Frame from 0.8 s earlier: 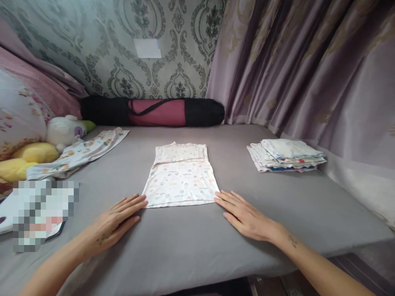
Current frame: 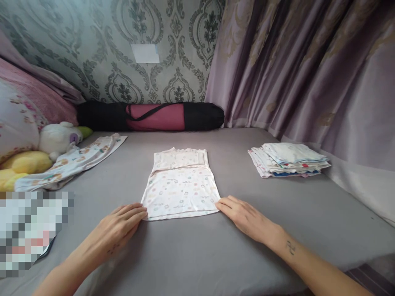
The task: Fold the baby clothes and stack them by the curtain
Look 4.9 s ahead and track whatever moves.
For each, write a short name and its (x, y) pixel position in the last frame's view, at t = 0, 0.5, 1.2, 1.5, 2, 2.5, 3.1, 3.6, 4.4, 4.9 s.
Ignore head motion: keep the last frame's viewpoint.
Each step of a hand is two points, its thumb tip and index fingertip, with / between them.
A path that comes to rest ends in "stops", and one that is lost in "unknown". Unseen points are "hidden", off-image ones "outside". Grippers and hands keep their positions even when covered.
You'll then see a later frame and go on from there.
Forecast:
white baby top with small pastel print: (181, 184) (181, 184) (182, 197) (183, 189) (183, 171) (184, 172) (186, 171) (182, 172) stops
left hand: (138, 223)/(149, 217) (141, 212)/(154, 208) (125, 240)/(148, 226) (139, 216)/(144, 213) (152, 159)/(155, 159) (155, 162)/(154, 162) (170, 163)/(171, 159) (181, 169)/(177, 161) (171, 171)/(164, 163) (169, 170)/(163, 163)
right hand: (229, 211)/(216, 213) (220, 204)/(214, 206) (240, 214)/(220, 215) (230, 201)/(220, 202) (213, 153)/(210, 153) (209, 157)/(209, 160) (204, 161)/(198, 157) (185, 170)/(184, 161) (195, 167)/(193, 160) (195, 167)/(200, 158)

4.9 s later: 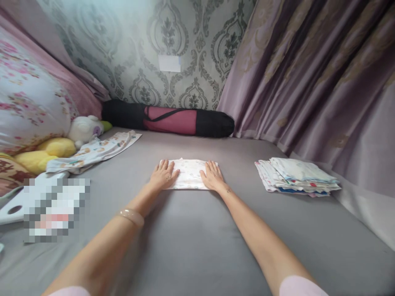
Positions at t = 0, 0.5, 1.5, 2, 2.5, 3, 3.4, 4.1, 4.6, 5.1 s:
white baby top with small pastel print: (189, 174) (189, 174) (189, 174) (189, 174) (189, 176) (189, 175) (192, 156) (192, 183) stops
left hand: (178, 171)/(172, 163) (188, 172)/(185, 164) (182, 170)/(176, 162) (175, 170)/(171, 163) (172, 164)/(170, 163) (175, 165)/(170, 163) (173, 146)/(174, 141) (166, 189)/(171, 189) (177, 180)/(182, 176) (190, 180)/(188, 170)
right hand: (202, 171)/(207, 164) (191, 173)/(190, 164) (201, 170)/(203, 162) (207, 171)/(210, 164) (210, 164)/(208, 165) (212, 166)/(208, 164) (219, 151)/(218, 149) (225, 192)/(217, 194) (211, 182)/(203, 177) (193, 182)/(190, 171)

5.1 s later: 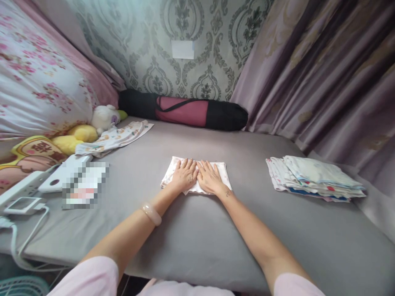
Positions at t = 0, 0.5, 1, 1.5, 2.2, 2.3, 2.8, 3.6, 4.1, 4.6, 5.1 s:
white baby top with small pastel print: (196, 176) (196, 176) (196, 176) (196, 176) (196, 176) (196, 176) (196, 176) (192, 178) (208, 170) (308, 167) (322, 166)
left hand: (197, 171)/(195, 162) (192, 173)/(191, 164) (189, 171)/(186, 162) (184, 171)/(181, 162) (187, 175)/(184, 163) (193, 182)/(191, 169) (195, 193)/(194, 176) unknown
right hand: (199, 174)/(198, 163) (195, 176)/(195, 164) (203, 175)/(203, 165) (211, 173)/(214, 164) (210, 178)/(211, 166) (202, 184)/(203, 170) (199, 193)/(196, 179) (224, 178)/(225, 183) (241, 178)/(241, 178) (366, 177)/(353, 164) (376, 172)/(365, 166)

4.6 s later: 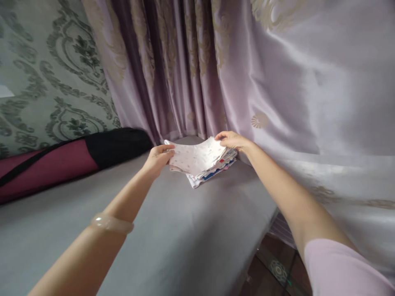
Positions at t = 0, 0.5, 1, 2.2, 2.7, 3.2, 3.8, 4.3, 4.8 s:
white baby top with small pastel print: (196, 156) (211, 146) (209, 152) stops
left hand: (177, 151)/(176, 147) (199, 150)/(197, 144) (199, 157)/(196, 153) (119, 215)/(122, 212) (63, 256)/(62, 242) (58, 258)/(58, 244) outside outside outside
right hand: (222, 146)/(215, 140) (230, 136)/(226, 135) (225, 142)/(223, 142) (198, 152)/(202, 147) unknown

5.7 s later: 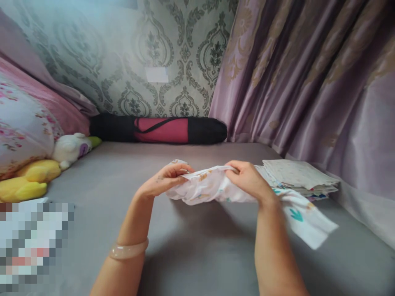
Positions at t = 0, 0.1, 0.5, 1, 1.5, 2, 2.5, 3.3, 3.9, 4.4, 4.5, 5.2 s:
lion-print long-sleeved baby shirt: (213, 187) (211, 198) (208, 202) (212, 189) (208, 184) (187, 171) (192, 188) (188, 138) (192, 152) (192, 153) (191, 141) (190, 156)
left hand: (190, 181)/(194, 176) (194, 180)/(196, 178) (199, 176)/(196, 179) (191, 176)/(190, 172) (187, 168)/(186, 170) (154, 149)/(157, 148) (166, 155)/(165, 155) unknown
right hand: (228, 175)/(222, 176) (226, 185)/(222, 186) (199, 184)/(195, 179) (219, 166)/(219, 170) (221, 168)/(220, 169) (228, 159)/(226, 154) (223, 156)/(223, 155) (217, 120)/(214, 119) (217, 130)/(215, 130) (220, 122)/(223, 132) (223, 117)/(223, 130) (215, 131)/(217, 134)

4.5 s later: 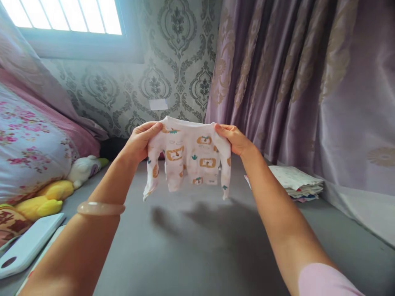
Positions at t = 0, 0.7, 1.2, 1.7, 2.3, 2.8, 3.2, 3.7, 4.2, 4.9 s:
lion-print long-sleeved baby shirt: (189, 155) (188, 169) (186, 168) (189, 172) (181, 179) (180, 233) (182, 226) (184, 206) stops
left hand: (169, 132)/(170, 136) (169, 142)/(168, 143) (163, 137)/(163, 138) (168, 142)/(166, 143) (141, 149)/(145, 141) (160, 180)/(159, 183) (165, 184)/(164, 187) (167, 175)/(167, 176) (172, 173)/(171, 175) (179, 173)/(179, 171)
right hand: (208, 134)/(211, 143) (205, 144)/(208, 146) (208, 136)/(207, 135) (208, 141)/(212, 143) (214, 149)/(215, 147) (200, 176)/(203, 177) (197, 182)/(200, 185) (197, 173)/(198, 173) (191, 173)/(192, 173) (203, 168)/(202, 167)

